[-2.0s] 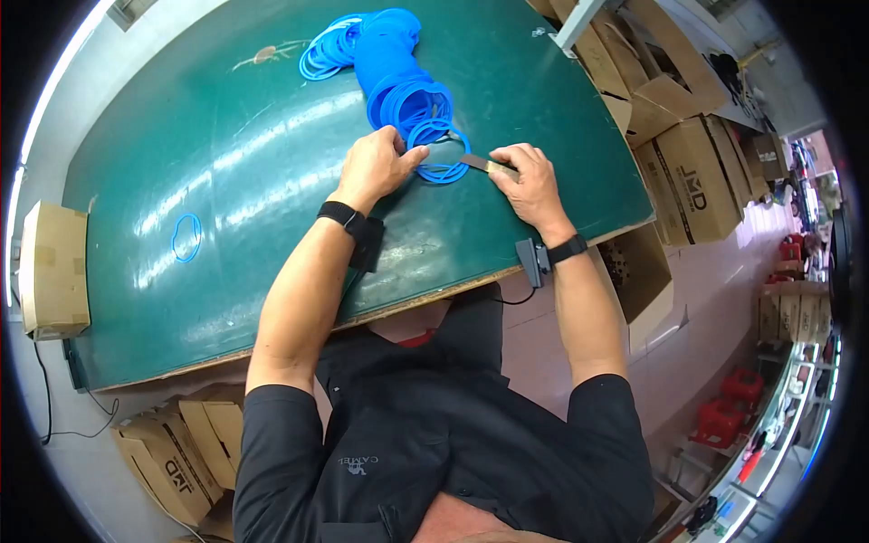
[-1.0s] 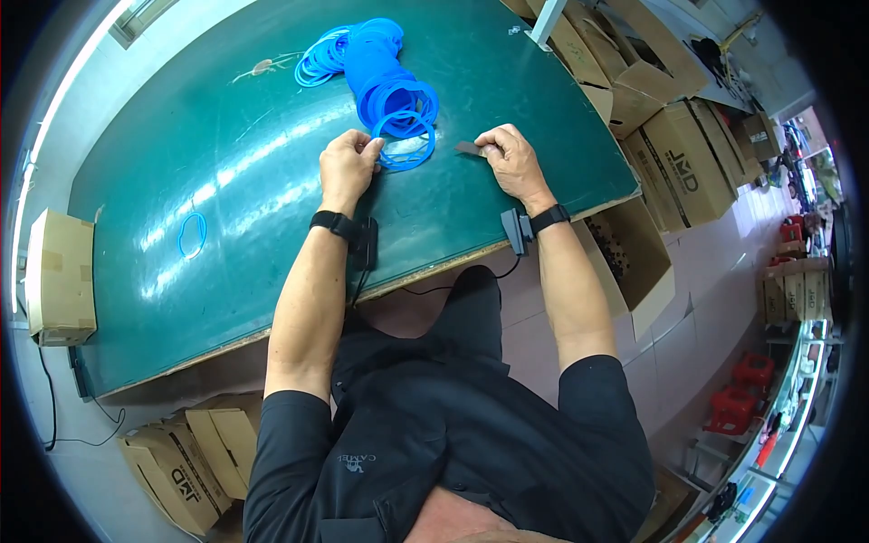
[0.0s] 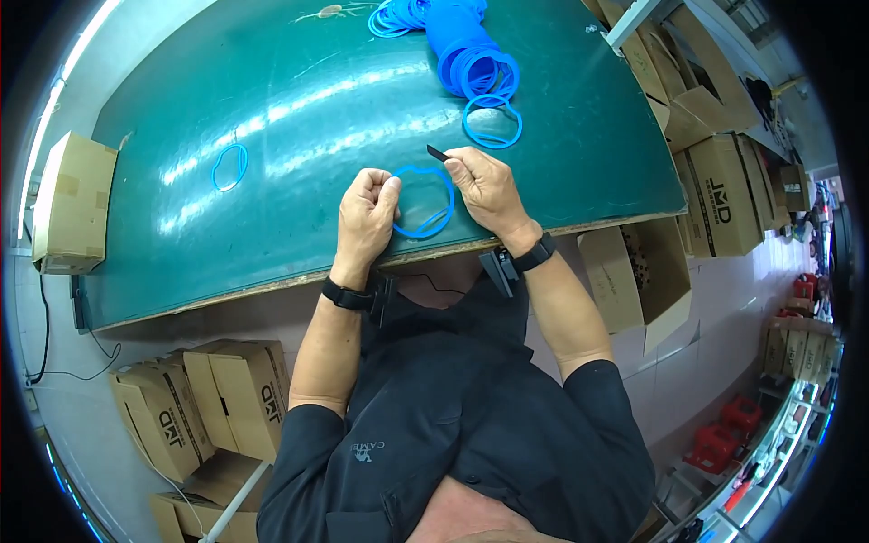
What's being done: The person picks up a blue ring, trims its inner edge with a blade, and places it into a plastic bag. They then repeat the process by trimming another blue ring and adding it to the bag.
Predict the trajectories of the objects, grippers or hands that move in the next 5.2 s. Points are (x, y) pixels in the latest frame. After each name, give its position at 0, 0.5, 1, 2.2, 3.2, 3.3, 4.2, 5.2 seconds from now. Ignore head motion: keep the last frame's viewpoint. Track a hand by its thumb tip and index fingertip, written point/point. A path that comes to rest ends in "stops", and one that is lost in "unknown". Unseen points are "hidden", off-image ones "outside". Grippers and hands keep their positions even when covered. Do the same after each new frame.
blue rubber ring: (420, 202) (414, 206) (413, 206) (419, 195) (420, 188) stops
blade with pale handle: (447, 159) (441, 174) (439, 175) (425, 171) (416, 164) stops
left hand: (394, 179)/(394, 184) (391, 174)/(394, 178) (401, 175)/(404, 178) (400, 168)/(414, 171) (399, 173)/(410, 164) stops
right hand: (442, 167)/(447, 160) (437, 185)/(438, 177) (436, 182)/(440, 176) (426, 172)/(431, 178) (418, 171)/(424, 175) stops

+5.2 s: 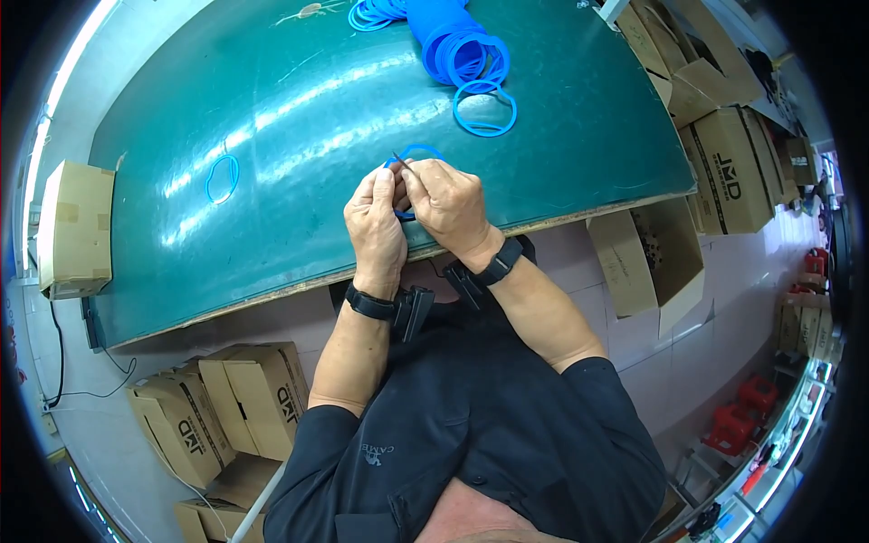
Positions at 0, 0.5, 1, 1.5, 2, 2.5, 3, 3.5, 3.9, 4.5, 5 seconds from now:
blue rubber ring: (414, 183) (415, 184) (414, 185) (414, 183) (418, 185) (415, 188) (416, 189) (417, 189) (417, 190) (419, 193) (424, 198)
blade with pale handle: (403, 164) (402, 168) (402, 170) (497, 106) (551, 103) stops
left hand: (380, 172)/(395, 161) (379, 172)/(395, 161) (378, 173)/(395, 163) (379, 170)/(396, 163) (387, 172)/(402, 166) (388, 173)/(401, 162) (387, 173)/(402, 163) (388, 174)/(403, 164) (387, 174)/(402, 164) (395, 176)/(410, 166) (412, 181)/(419, 166)
right hand: (407, 174)/(413, 179) (409, 174)/(415, 179) (407, 177)/(411, 180) (497, 114)/(502, 111) (452, 153)/(448, 131) (413, 178)/(406, 164) (418, 179)/(407, 165) (416, 181)/(410, 165) (418, 180)/(409, 166) (419, 177)/(417, 168) (426, 173)/(425, 166)

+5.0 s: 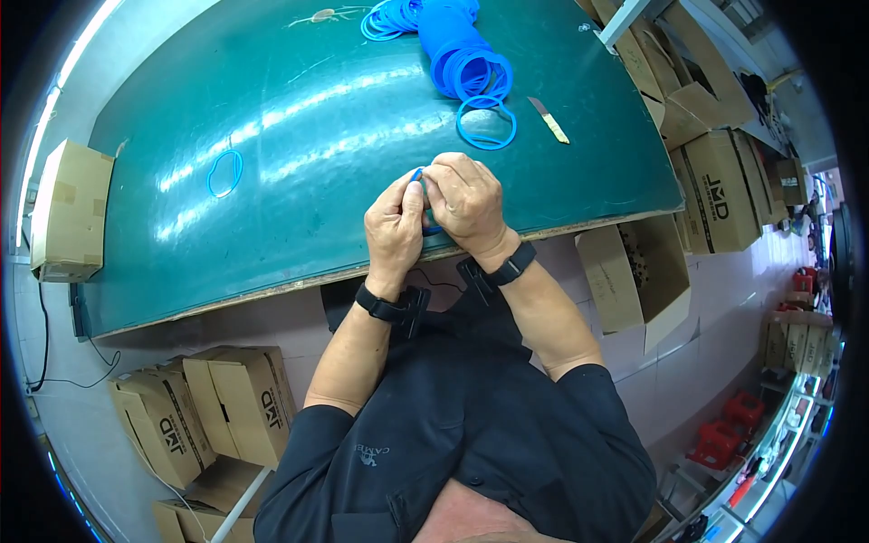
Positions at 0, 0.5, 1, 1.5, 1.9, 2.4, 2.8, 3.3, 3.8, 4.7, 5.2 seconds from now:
right hand: (431, 179)/(431, 172) (431, 183)/(434, 174) (436, 181)/(440, 177) (439, 181)/(438, 178) (439, 183)/(439, 179) (435, 184)/(436, 178) (438, 184)/(439, 176) (439, 187)/(440, 180) (441, 186)/(443, 181) (441, 184)/(445, 181) (449, 184)/(450, 181)

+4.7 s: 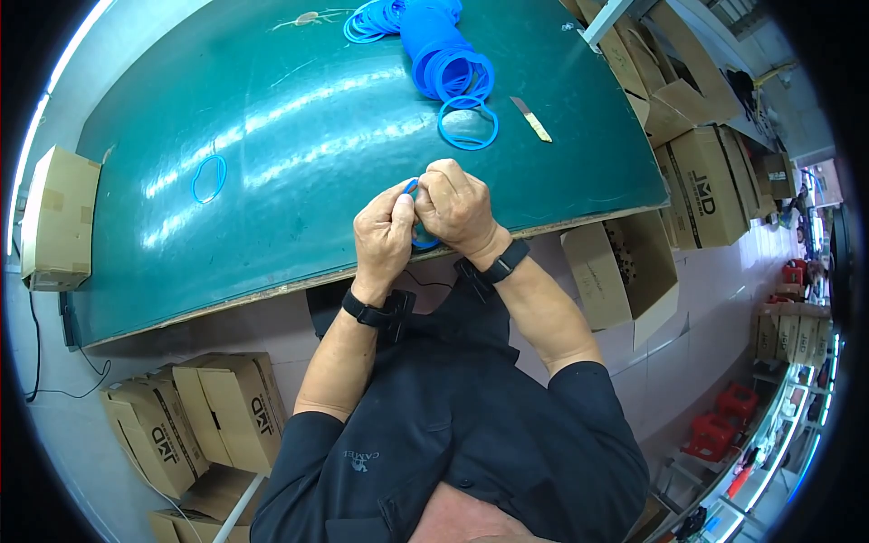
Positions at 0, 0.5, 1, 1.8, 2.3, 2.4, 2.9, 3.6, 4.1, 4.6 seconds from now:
blue rubber ring: (420, 214) (420, 215) (419, 212) (413, 217) (407, 227) (403, 228) (369, 202) (286, 187) (205, 176) (210, 179)
thin pale blue trimming strip: hidden hidden hidden hidden (406, 213) (402, 219) (415, 217) (353, 224) (427, 194) (472, 185)
left hand: (405, 196)/(417, 182) (404, 194)/(417, 183) (404, 193)/(415, 183) (394, 191)/(411, 193) (392, 193)/(403, 209) (381, 188)/(393, 206) (332, 186)/(345, 198) (248, 179)/(264, 186) (187, 172)/(192, 184) (194, 182)/(186, 181)
right hand: (422, 185)/(426, 182) (430, 185)/(431, 182) (423, 186)/(426, 181) (423, 194)/(428, 191) (421, 211)/(423, 209) (421, 215)/(423, 215) (441, 218)/(443, 218) (428, 235)/(431, 231) (462, 201)/(463, 203) (505, 156)/(505, 160)

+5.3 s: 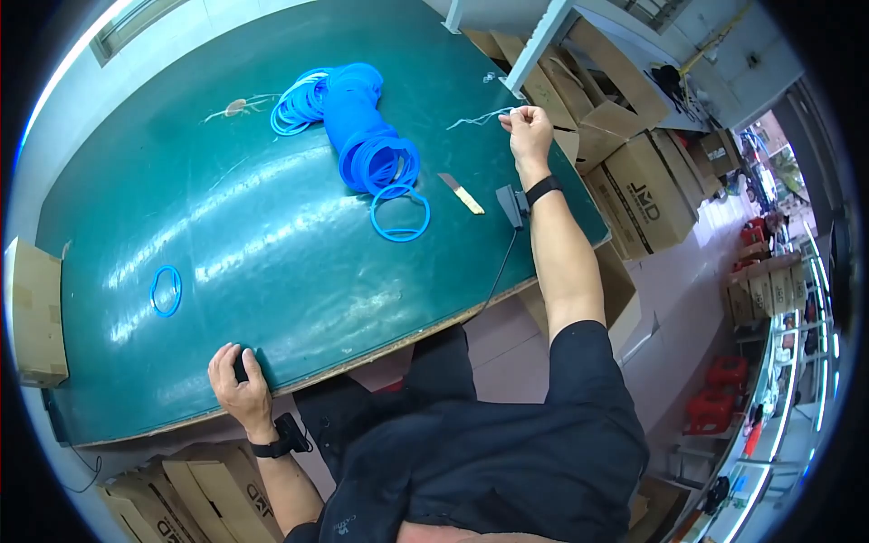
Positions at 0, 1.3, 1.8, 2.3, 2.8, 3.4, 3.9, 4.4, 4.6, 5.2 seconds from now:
thin pale blue trimming strip: (482, 118) (344, 122) (507, 104) (497, 104) (488, 105) (492, 92) (490, 93) (500, 92) stops
left hand: (244, 353)/(236, 348) (312, 434)/(310, 426) (338, 370)/(338, 358) (358, 342)/(350, 326) (360, 346)/(354, 327) (361, 350)/(353, 330) (361, 350)/(354, 332) (357, 353)/(349, 336) stops
right hand: (514, 108)/(514, 110) (413, 77)/(416, 89) (530, 80)/(531, 85) (492, 70)/(494, 67) (496, 86)/(495, 84) (504, 99)/(502, 95) (503, 104)/(502, 104) (509, 100)/(506, 98) (508, 100)/(505, 99) (518, 92)/(517, 88)

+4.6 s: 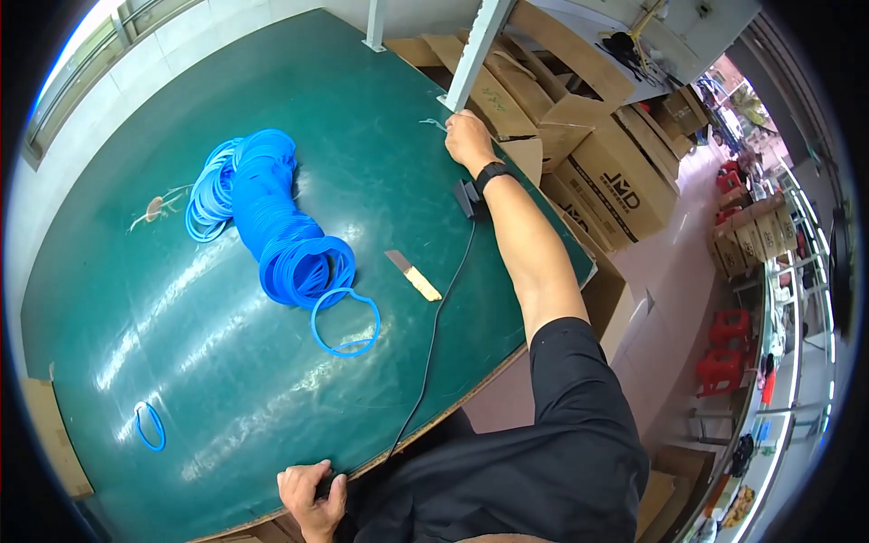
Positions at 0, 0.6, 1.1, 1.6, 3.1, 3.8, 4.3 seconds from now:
thin pale blue trimming strip: (433, 124) (437, 127) (439, 174) hidden hidden hidden hidden
left hand: (341, 479)/(327, 468) (342, 484)/(326, 476) (338, 487)/(327, 482) (318, 522)/(315, 512) outside outside outside
right hand: (451, 128)/(447, 127) (460, 121)/(458, 114) (463, 229)/(457, 223) (505, 395)/(495, 386) outside outside outside/(187, 540)

